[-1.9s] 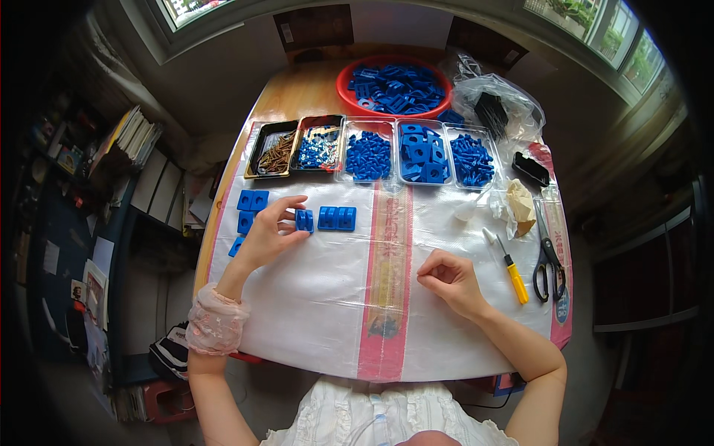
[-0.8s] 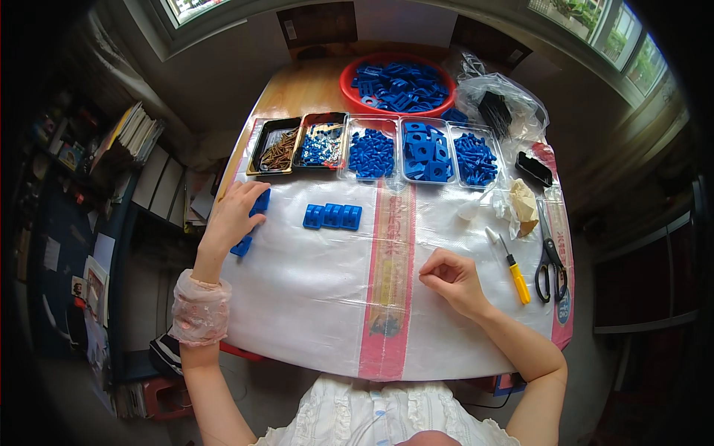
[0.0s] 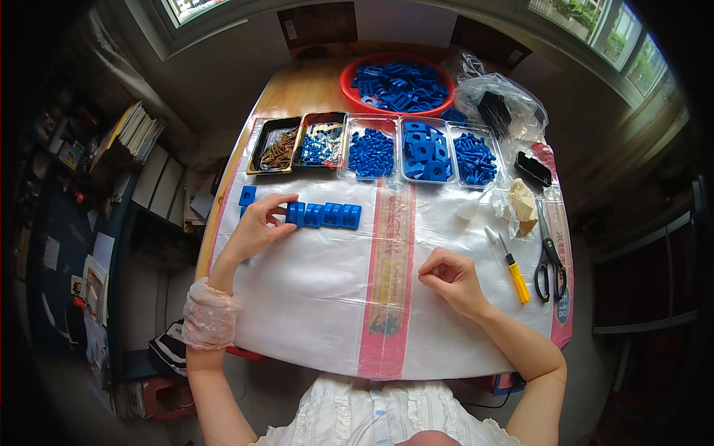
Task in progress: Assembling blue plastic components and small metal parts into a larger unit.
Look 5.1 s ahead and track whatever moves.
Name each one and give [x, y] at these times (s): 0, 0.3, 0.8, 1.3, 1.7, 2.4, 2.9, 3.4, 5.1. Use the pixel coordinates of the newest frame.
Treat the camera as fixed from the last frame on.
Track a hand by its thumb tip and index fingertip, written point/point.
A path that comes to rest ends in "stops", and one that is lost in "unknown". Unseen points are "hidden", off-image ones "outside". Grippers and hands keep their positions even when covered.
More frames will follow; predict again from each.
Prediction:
blue plastic block: [243, 214] [243, 214] [243, 214] [243, 214] [245, 216] [301, 228] [321, 248] [329, 244] [331, 239]
blue plastic block: [240, 243] [240, 243] [240, 243] [240, 243] [240, 243] [240, 243] [240, 243] [240, 243] [267, 238]
left hand: [294, 227]/[298, 197] [295, 228]/[300, 201] [283, 219]/[286, 194] [252, 210]/[231, 199] [252, 209]/[239, 202] [293, 215]/[308, 213] [325, 254]/[328, 239] [329, 259]/[327, 230] [264, 236]/[270, 221]

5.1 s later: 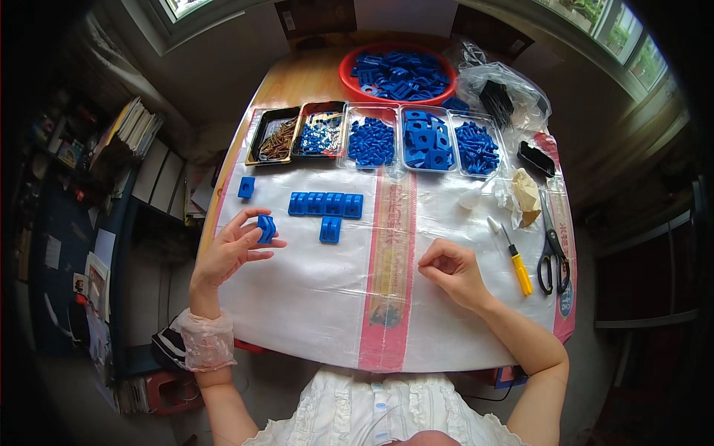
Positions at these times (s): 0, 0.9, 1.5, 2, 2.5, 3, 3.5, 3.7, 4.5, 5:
blue plastic block: [266, 229] [301, 235] [313, 226] stops
blue plastic block: [245, 187] [245, 187] [245, 187] [245, 187] [248, 187] [271, 214] [288, 230] [290, 230] stops
left hand: [263, 227]/[269, 211] [293, 231]/[300, 220] [306, 238]/[305, 218] [237, 197]/[238, 174] [247, 199]/[252, 170] [274, 228]/[270, 196] [287, 244]/[287, 214] [286, 245]/[287, 211] [259, 179]/[261, 167] [276, 148]/[281, 135]

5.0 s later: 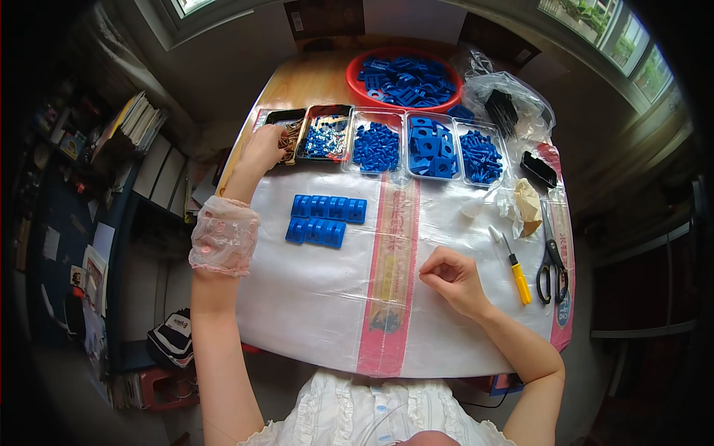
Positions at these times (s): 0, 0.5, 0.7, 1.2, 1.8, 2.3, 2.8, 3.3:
bunch of brass screws: hidden hidden [283, 138] [280, 131] [424, 233] [419, 230] stops
left hand: [280, 149]/[285, 136] [280, 145]/[284, 138] [282, 144]/[283, 139] [281, 135]/[281, 128] [415, 235]/[421, 228] [407, 232]/[415, 226] [406, 233]/[419, 221] [406, 232]/[420, 218]

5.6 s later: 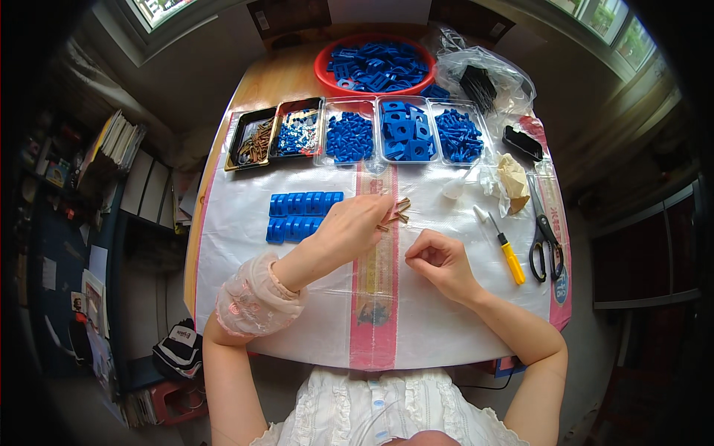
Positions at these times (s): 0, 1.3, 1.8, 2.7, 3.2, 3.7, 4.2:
brass screw: hidden hidden [402, 202] [384, 196] [397, 188] [411, 180] [411, 180]
left hand: [381, 224]/[382, 213] [255, 129]/[246, 129] [400, 218]/[393, 213] [379, 206]/[377, 196] [370, 159]/[382, 143] [266, 218]/[265, 209] [306, 245]/[308, 220]

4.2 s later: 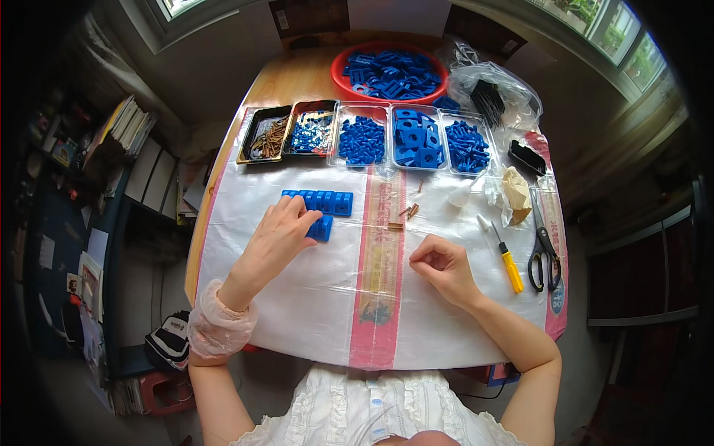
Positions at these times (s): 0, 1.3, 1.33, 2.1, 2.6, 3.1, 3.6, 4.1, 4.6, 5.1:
blue plastic block: [320, 229] [354, 252] [357, 252] [363, 251] [366, 253] [365, 253] [364, 254] [369, 256] stops
small blue plastic lever: hidden hidden hidden hidden hidden [478, 157] [522, 141] [387, 245] stops
left hand: [314, 242]/[318, 217] [350, 261]/[353, 242] [352, 261]/[356, 243] [360, 266]/[363, 238] [364, 266]/[362, 245] [369, 265]/[366, 244] [368, 266]/[367, 245] [377, 267]/[377, 246] [375, 257]/[376, 249] [374, 254]/[377, 247]
right hand: [414, 265]/[413, 262] [414, 265]/[413, 262] [414, 265]/[413, 262] [522, 208]/[525, 199] [499, 164]/[499, 158] [482, 161]/[483, 154] [518, 149]/[516, 147] [398, 241]/[393, 239] [392, 248]/[393, 239] [389, 252]/[387, 240]

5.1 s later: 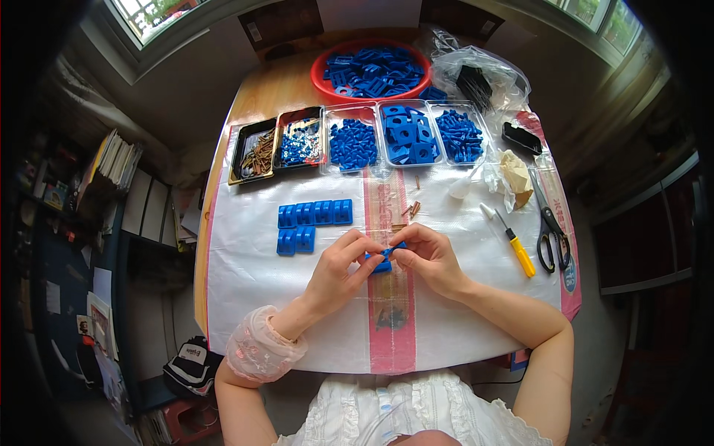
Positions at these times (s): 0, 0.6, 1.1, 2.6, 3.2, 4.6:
left hand: [380, 259]/[382, 252] [380, 262]/[382, 252] [383, 267]/[382, 258] [383, 277]/[376, 255] stops
right hand: [395, 255]/[392, 244] [394, 254]/[389, 244] [392, 256]/[386, 244] [390, 263]/[385, 249] [386, 269]/[383, 259] [396, 246]/[393, 238]

